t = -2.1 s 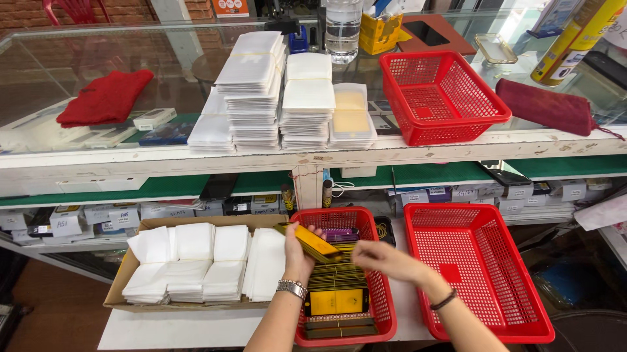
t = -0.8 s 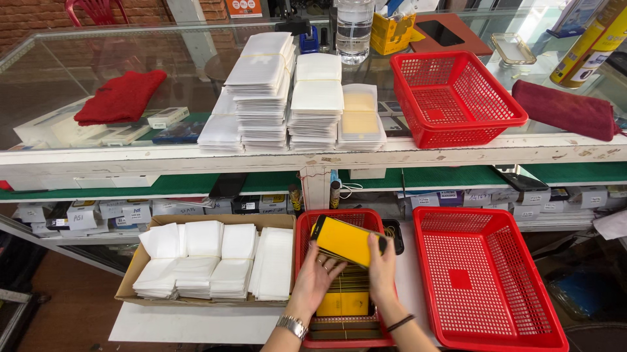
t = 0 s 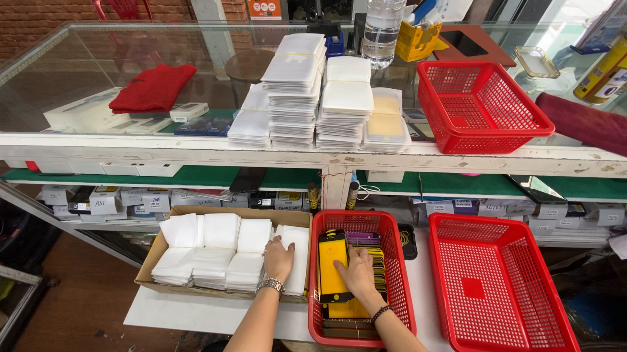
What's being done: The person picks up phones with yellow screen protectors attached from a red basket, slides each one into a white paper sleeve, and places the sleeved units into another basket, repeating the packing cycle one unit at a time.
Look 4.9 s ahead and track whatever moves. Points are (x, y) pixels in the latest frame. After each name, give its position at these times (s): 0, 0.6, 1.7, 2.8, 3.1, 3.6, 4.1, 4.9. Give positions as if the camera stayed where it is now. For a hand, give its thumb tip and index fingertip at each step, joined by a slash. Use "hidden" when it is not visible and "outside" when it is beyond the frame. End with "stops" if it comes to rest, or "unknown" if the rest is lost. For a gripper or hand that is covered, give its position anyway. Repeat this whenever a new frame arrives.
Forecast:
stack of yellow screen protectors: (333, 268) (351, 270) stops
yellow screen protector: (333, 266) (362, 226) (379, 211) (455, 278) stops
white paper sleeve: (293, 256) (294, 237) (350, 260) (455, 278) stops
yellow screen protector: hidden hidden hidden (330, 267) (335, 268) (368, 239) (398, 198) (368, 235)
white paper sleeve: hidden hidden hidden (291, 258) (287, 252) (313, 222) (326, 222) (355, 257)
left hand: (293, 238)/(278, 230) (294, 220)/(297, 222) (353, 239)/(357, 241) (295, 237)/(282, 234) (280, 224)/(278, 235) (310, 222)/(311, 219) (323, 224)/(323, 220) (355, 225)/(359, 227)
right hand: (335, 260)/(350, 238) (366, 226)/(370, 218) (387, 194)/(395, 176) (401, 224)/(400, 221) (331, 263)/(351, 245) (371, 231)/(370, 228) (402, 205)/(408, 190) (380, 212)/(381, 192)

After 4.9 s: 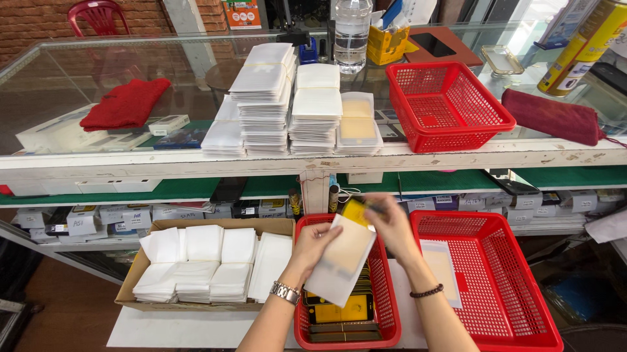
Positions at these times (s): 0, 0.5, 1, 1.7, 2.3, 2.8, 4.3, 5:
yellow screen protector: (351, 238) (462, 252) (446, 275) (446, 275) (446, 275) (446, 275) hidden hidden
white paper sleeve: (340, 260) (462, 252) (446, 275) (446, 275) (446, 275) (446, 275) hidden hidden
yellow screen protector: hidden (317, 260) (317, 260) (370, 197) (337, 209) (333, 248) (454, 276) (454, 276)
white paper sleeve: hidden hidden (279, 265) (295, 236) (319, 250) (334, 246) (454, 276) (454, 276)
white paper sleeve: hidden hidden hidden hidden hidden hidden (297, 237) (312, 245)
left hand: (339, 228)/(344, 229) (279, 229)/(266, 225) (280, 254)/(261, 252) (296, 233)/(296, 232) (317, 232)/(323, 234) (323, 218)/(329, 216) (298, 229)/(299, 227) (314, 234)/(316, 234)
right hand: (363, 213)/(363, 194) (477, 243)/(472, 233) (347, 238)/(356, 232) (367, 205)/(364, 195) (349, 203)/(355, 185) (345, 241)/(348, 214) (373, 200)/(377, 187) (371, 200)/(375, 185)

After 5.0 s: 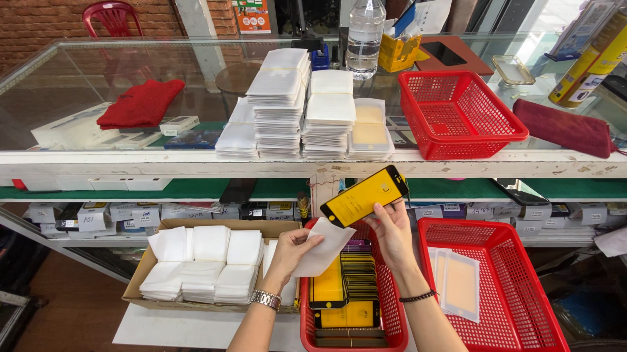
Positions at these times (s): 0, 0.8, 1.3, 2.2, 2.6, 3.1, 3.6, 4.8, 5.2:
yellow screen protector: (364, 197) (338, 258) (363, 239) (454, 277) (454, 277) (454, 277) (454, 277) hidden hidden
white paper sleeve: (319, 248) (339, 255) (363, 239) (454, 277) (454, 277) (454, 277) (454, 277) hidden hidden
yellow screen protector: hidden hidden hidden (326, 274) (354, 225) (357, 204) (336, 247) (446, 280) (446, 280)
white paper sleeve: hidden hidden (277, 269) (281, 261) (288, 245) (317, 253) (330, 263) (446, 280) (446, 280)
yellow screen protector: hidden hidden hidden hidden hidden hidden hidden (329, 271) (342, 270)
left hand: (321, 238)/(322, 238) (340, 232)/(343, 232) (335, 222)/(337, 217) (276, 249)/(270, 252) (289, 231)/(289, 231) (320, 241)/(323, 243) (329, 236)/(334, 240) (295, 268)/(273, 253) (282, 249)/(277, 253)
right hand: (379, 206)/(383, 190) (355, 231)/(354, 211) (376, 244)/(380, 220) (322, 272)/(349, 248) (367, 223)/(370, 218) (373, 207)/(375, 195) (358, 206)/(353, 198) (324, 273)/(349, 248) (341, 267)/(344, 261)

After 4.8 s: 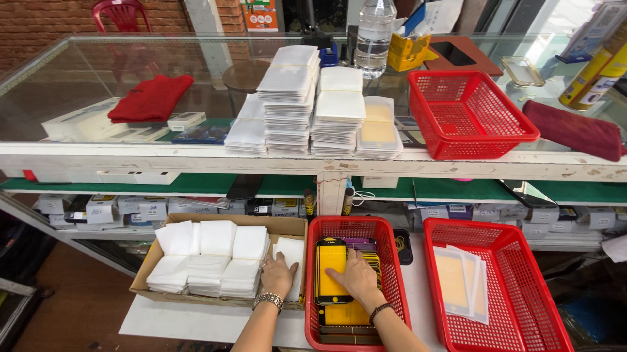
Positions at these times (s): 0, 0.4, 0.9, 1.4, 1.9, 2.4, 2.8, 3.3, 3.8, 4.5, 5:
yellow screen protector: (332, 269) (345, 268) (377, 198) (362, 206) (348, 220) (350, 221) (353, 225) (321, 249) (373, 198) (341, 256) (465, 254)
white paper sleeve: (289, 259) (292, 258) (296, 247) (283, 240) (284, 266) (286, 253) (301, 257) (287, 241) (327, 243) (339, 258) (465, 254)
white paper sleeve: hidden hidden hidden hidden hidden hidden (321, 265) (299, 284) (312, 279) (313, 290) (315, 267)
left hand: (298, 265)/(277, 250) (286, 246)/(281, 250) (285, 229)/(286, 228) (273, 232)/(272, 227) (274, 252)/(271, 252) (273, 237)/(291, 235) (284, 237)/(297, 235) (277, 223)/(282, 215) (325, 228)/(327, 228) (337, 217)/(342, 221) (316, 234)/(297, 226)
right hand: (327, 271)/(353, 247) (344, 265)/(348, 259) (382, 203)/(379, 196) (368, 210)/(365, 203) (355, 222)/(352, 218) (357, 222)/(352, 217) (358, 226)/(359, 216) (327, 251)/(334, 235) (373, 206)/(378, 190) (360, 214)/(356, 200) (487, 235)/(478, 231)

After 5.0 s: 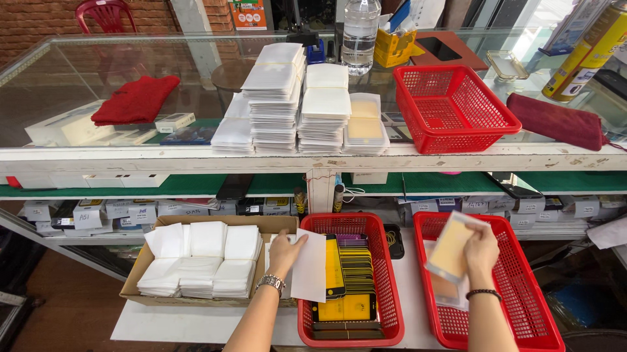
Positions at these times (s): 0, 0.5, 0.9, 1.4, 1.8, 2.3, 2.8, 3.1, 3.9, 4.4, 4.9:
yellow screen protector: (455, 246) (446, 277) (446, 277) (446, 277) (446, 277) (446, 277) (446, 277) hidden hidden hidden hidden
white paper sleeve: (455, 246) (446, 277) (446, 277) (446, 277) (446, 277) (446, 277) (446, 277) hidden hidden hidden hidden
yellow screen protector: hidden (329, 265) (346, 254) (367, 198) (363, 205) (330, 259) (463, 254) (451, 273) stops
white paper sleeve: (309, 265) (296, 245) (287, 246) (324, 250) (321, 253) (331, 257) (463, 254) (451, 273) stops
yellow screen protector: hidden hidden hidden hidden hidden hidden (327, 262) (327, 262) (343, 234) (375, 206) (360, 199)
white paper sleeve: hidden hidden hidden hidden hidden hidden (283, 263) (283, 261) (291, 237) (308, 244) (319, 252)
left hand: (309, 232)/(290, 225) (289, 224)/(291, 227) (286, 230)/(282, 232) (329, 239)/(323, 240) (325, 235)/(328, 239) (333, 227)/(338, 230) (290, 245)/(269, 237) (286, 253)/(265, 242) (292, 228)/(293, 226) (312, 239)/(313, 236) (318, 236)/(325, 237)
right hand: (477, 227)/(468, 223) (349, 245)/(356, 240) (347, 248)/(354, 245) (370, 209)/(373, 195) (366, 214)/(370, 194) (350, 227)/(347, 209) (481, 246)/(473, 236) (425, 238)/(430, 228) (353, 238)/(350, 237) (374, 219)/(375, 208) (362, 210)/(367, 193)

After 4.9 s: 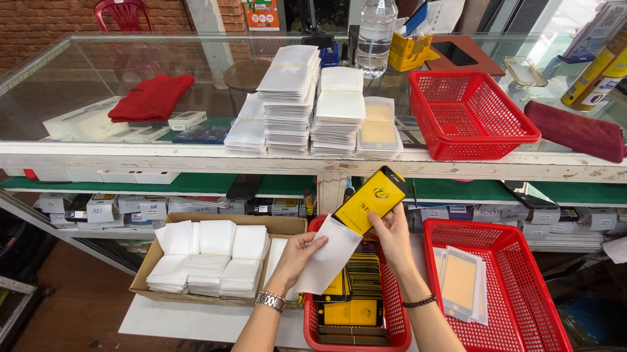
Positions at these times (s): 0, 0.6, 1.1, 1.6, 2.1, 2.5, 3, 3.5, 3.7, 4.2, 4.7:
yellow screen protector: (369, 203) (332, 275) (469, 264) (467, 278) stops
white paper sleeve: (326, 255) (333, 271) (469, 264) (467, 278) stops
yellow screen protector: hidden hidden hidden hidden (357, 235) (355, 238) (366, 213) (359, 203) (358, 203) (354, 226) (405, 233)
white paper sleeve: hidden hidden (285, 267) (285, 267) (285, 267) (289, 265) (290, 237) (316, 238) (319, 251) (334, 260) (405, 233)
left hand: (326, 239)/(332, 240) (336, 246)/(340, 245) (343, 244)/(343, 228) (347, 246)/(347, 241) (293, 259)/(269, 243) (293, 263)/(272, 247) (289, 226)/(290, 230) (320, 236)/(320, 238) (323, 236)/(325, 239) (339, 239)/(340, 246) (331, 219)/(326, 217)
right hand: (371, 214)/(377, 197) (351, 254)/(349, 231) (488, 241)/(480, 234) (374, 240)/(368, 252) (370, 239)/(364, 236) (368, 241)/(362, 241) (372, 225)/(368, 217) (367, 210)/(361, 200) (371, 210)/(365, 200) (375, 205)/(375, 188) (413, 224)/(431, 206)

